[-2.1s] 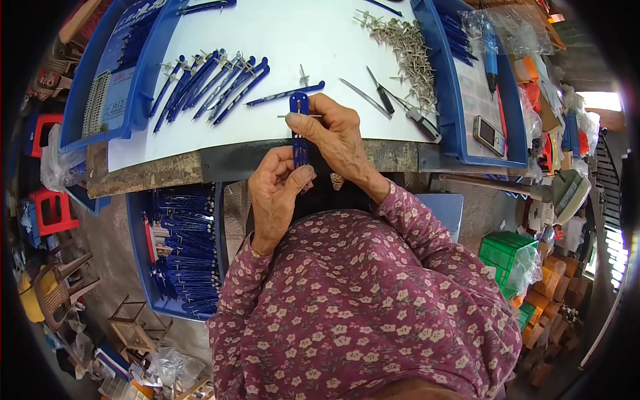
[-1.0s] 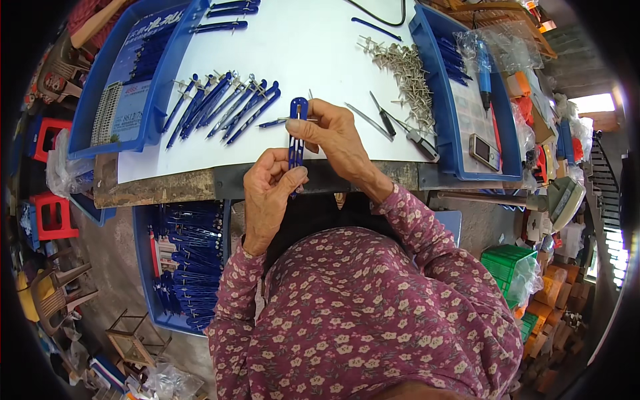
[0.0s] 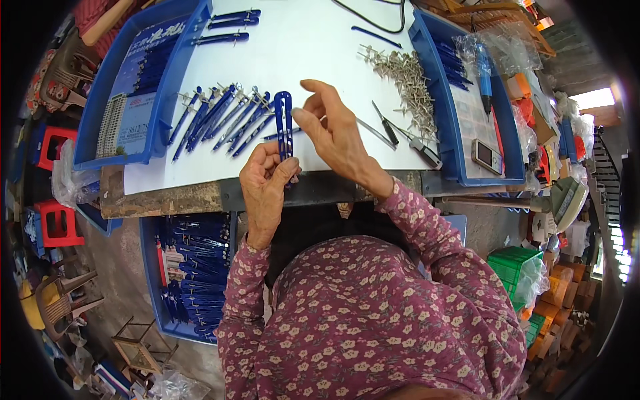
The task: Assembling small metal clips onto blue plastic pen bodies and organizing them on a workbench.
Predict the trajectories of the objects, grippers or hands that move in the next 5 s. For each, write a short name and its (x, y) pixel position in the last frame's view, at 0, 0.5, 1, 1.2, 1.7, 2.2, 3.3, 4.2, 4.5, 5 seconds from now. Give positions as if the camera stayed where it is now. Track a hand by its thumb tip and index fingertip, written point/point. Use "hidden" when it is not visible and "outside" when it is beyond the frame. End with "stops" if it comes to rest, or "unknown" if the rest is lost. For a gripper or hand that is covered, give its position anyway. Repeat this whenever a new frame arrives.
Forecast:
assembled blue two-leg compass: (284, 134) (268, 117) (220, 55) (217, 53) (218, 58) (224, 55) stops
blue compass leg with metal screw: (296, 131) (296, 131) (296, 131) (296, 131) (296, 131) (310, 127) (306, 120) (328, 159) (335, 175) (327, 163)
blue slotted compass leg: hidden hidden hidden hidden hidden hidden (441, 85) (482, 120) (385, 152) (361, 152)
left hand: (296, 159)/(290, 151) (265, 129)/(265, 119) (287, 160)/(285, 143) (289, 157)/(288, 143) (286, 159)/(286, 149) (305, 133)/(305, 123) (306, 125)/(302, 108) (327, 146)/(330, 139) (331, 146)/(334, 145) (337, 147)/(335, 138)
right hand: (295, 114)/(302, 87) (290, 113)/(276, 105) (234, 64)/(237, 52) (229, 56)/(231, 47) (245, 53)/(244, 53) (389, 99)/(384, 86) (447, 90)/(447, 81) (487, 101)/(478, 102) (391, 138)/(375, 140) (365, 137)/(340, 134)

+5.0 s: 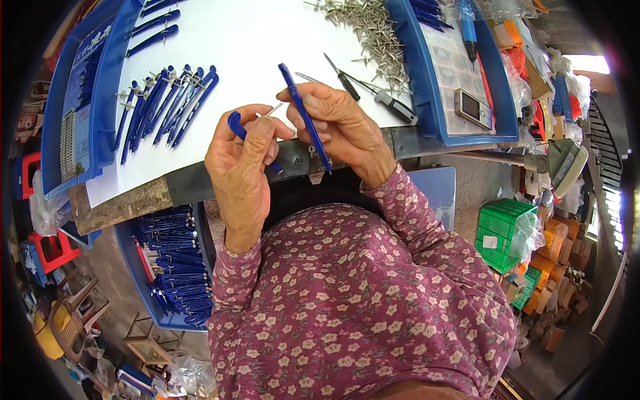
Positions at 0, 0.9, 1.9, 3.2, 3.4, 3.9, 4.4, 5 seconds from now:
blue compass leg with metal screw: (254, 143) (246, 144) (258, 159) (268, 139) (268, 138) (274, 142) (269, 139) (269, 96)
blue slotted compass leg: (305, 117) (286, 122) (293, 121) (308, 115) (307, 117) (310, 124) (323, 138) (299, 47)
left hand: (265, 119)/(268, 107) (250, 116)/(262, 103) (255, 125)/(273, 113) (284, 104)/(289, 96) (281, 103)/(286, 93) (284, 104)/(292, 96) (291, 106)/(289, 109) (310, 83)/(305, 87)
right hand: (307, 99)/(278, 99) (287, 106)/(267, 100) (290, 114)/(282, 108) (307, 103)/(292, 83) (302, 108)/(288, 78) (316, 107)/(293, 88) (323, 114)/(292, 92) (306, 72)/(291, 62)

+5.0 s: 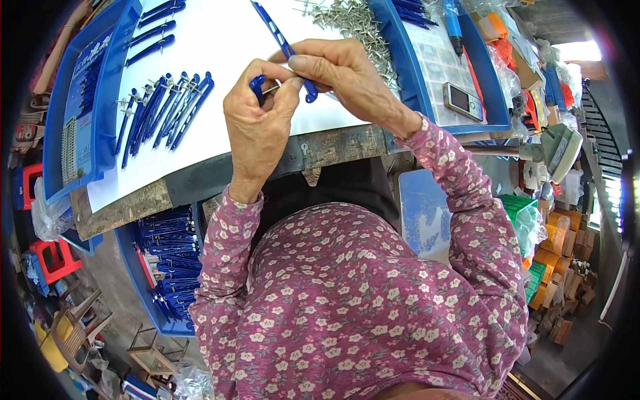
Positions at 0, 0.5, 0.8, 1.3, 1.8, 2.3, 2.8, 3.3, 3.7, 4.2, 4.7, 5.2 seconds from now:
blue compass leg with metal screw: (259, 93) (249, 78) (248, 71) (220, 95) (235, 98) (242, 73) (213, 90) (216, 91) (232, 100) (262, 124) (238, 103) (273, 120)
blue slotted compass leg: (285, 48) (287, 55) (291, 44) (263, 76) (292, 93) (276, 45) (266, 74) (267, 79) (261, 66) (258, 97) (262, 113) (299, 97)
left hand: (297, 81)/(292, 84) (288, 64)/(281, 66) (281, 59)/(279, 50) (244, 57)/(248, 54) (260, 62)/(266, 66) (284, 62)/(281, 69) (244, 58)/(248, 60) (244, 61)/(247, 61) (250, 71)/(253, 67) (235, 98)/(235, 95) (240, 104)/(245, 105) (263, 89)/(275, 77)
right hand: (292, 70)/(279, 63) (276, 39)/(278, 69) (270, 25)/(284, 70) (278, 63)/(262, 36) (283, 75)/(270, 49) (282, 42)/(297, 65) (280, 54)/(294, 99) (290, 68)/(270, 87) (278, 57)/(253, 54) (269, 117)/(275, 112) (267, 137)/(276, 131) (294, 101)/(304, 118)

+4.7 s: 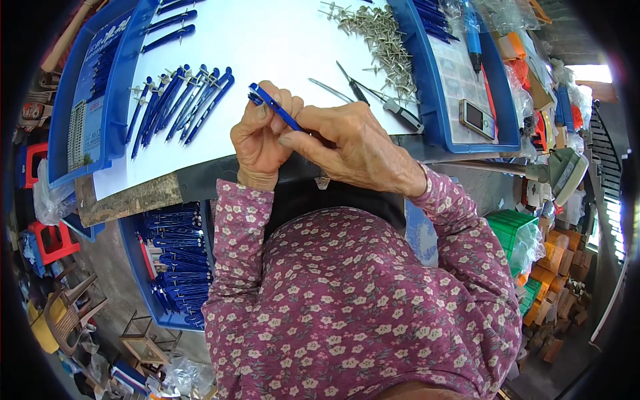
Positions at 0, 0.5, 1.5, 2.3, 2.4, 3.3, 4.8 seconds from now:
blue compass leg with metal screw: (262, 104) (296, 124) (296, 123) (286, 113) (281, 111) (271, 117) (279, 123)
blue slotted compass leg: (287, 118) (324, 104) (332, 111) (343, 82) (339, 87) (313, 86) (306, 98)
left hand: (264, 105)/(269, 107) (289, 92)/(301, 80) (296, 109)/(310, 81) (313, 98)/(316, 92) (302, 92)/(308, 85) (272, 84)/(288, 78) (261, 88)/(277, 79)
right hand: (290, 142)/(299, 137) (318, 108)/(326, 125) (333, 106)/(325, 126) (381, 39)/(325, 61) (371, 53)/(321, 74) (327, 104)/(306, 94) (304, 113)/(329, 128)

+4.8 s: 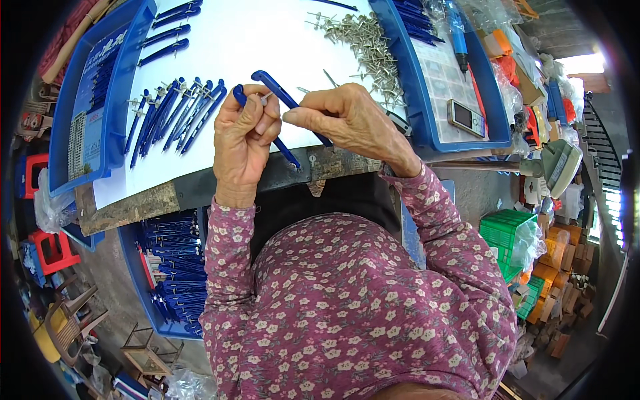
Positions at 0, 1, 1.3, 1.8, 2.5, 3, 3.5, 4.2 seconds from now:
blue compass leg with metal screw: (268, 130) (275, 132) (284, 125) (280, 130) (275, 140) (260, 150) (252, 157) (243, 162)
blue slotted compass leg: (293, 105) (300, 110) (312, 108) (307, 116) (312, 98) (282, 136) (281, 151) (270, 168)
left hand: (250, 98)/(264, 88) (266, 107)/(277, 88) (281, 114)/(288, 86) (279, 114)/(285, 90) (294, 122)/(299, 111) (245, 123)/(259, 107) (254, 154)/(250, 127) (274, 194)/(255, 187)
right hand: (291, 119)/(316, 133) (295, 117)/(307, 131) (305, 110)/(305, 126) (301, 115)/(302, 135) (354, 77)/(305, 71) (281, 151)/(272, 140) (276, 149)/(267, 148) (274, 153)/(268, 153)

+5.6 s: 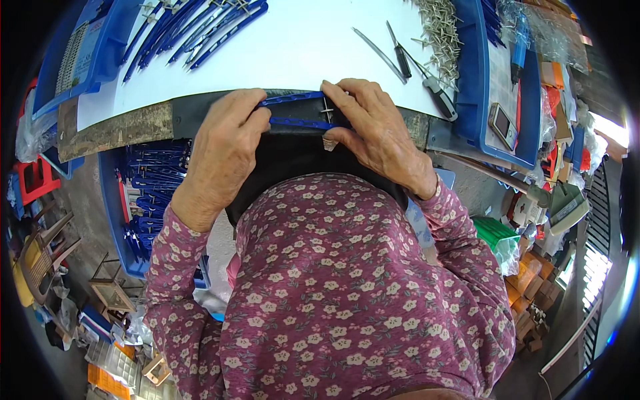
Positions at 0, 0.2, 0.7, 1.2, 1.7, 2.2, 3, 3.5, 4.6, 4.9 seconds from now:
blue compass leg with metal screw: (285, 99) (287, 98) (182, 119) (256, 100) (277, 105) (179, 132) (223, 121) (162, 134) (290, 102) (269, 105)
blue slotted compass leg: (293, 123) (294, 122) (186, 140) (261, 124) (279, 127) (183, 149) (229, 136) (165, 147) (291, 117) (271, 119)
left hand: (260, 126)/(262, 112) (256, 123)/(260, 109) (157, 152)/(161, 140) (215, 130)/(218, 116) (233, 126)/(240, 112) (154, 160)/(157, 148) (189, 149)/(191, 134) (139, 160)/(144, 148) (249, 114)/(253, 105) (230, 123)/(235, 109)
right hand: (332, 137)/(326, 86) (332, 140)/(327, 89) (224, 146)/(212, 105) (292, 143)/(283, 94) (314, 141)/(309, 100) (233, 146)/(221, 121) (274, 138)/(257, 106) (214, 140)/(198, 121) (332, 130)/(327, 106) (317, 124)/(307, 101)

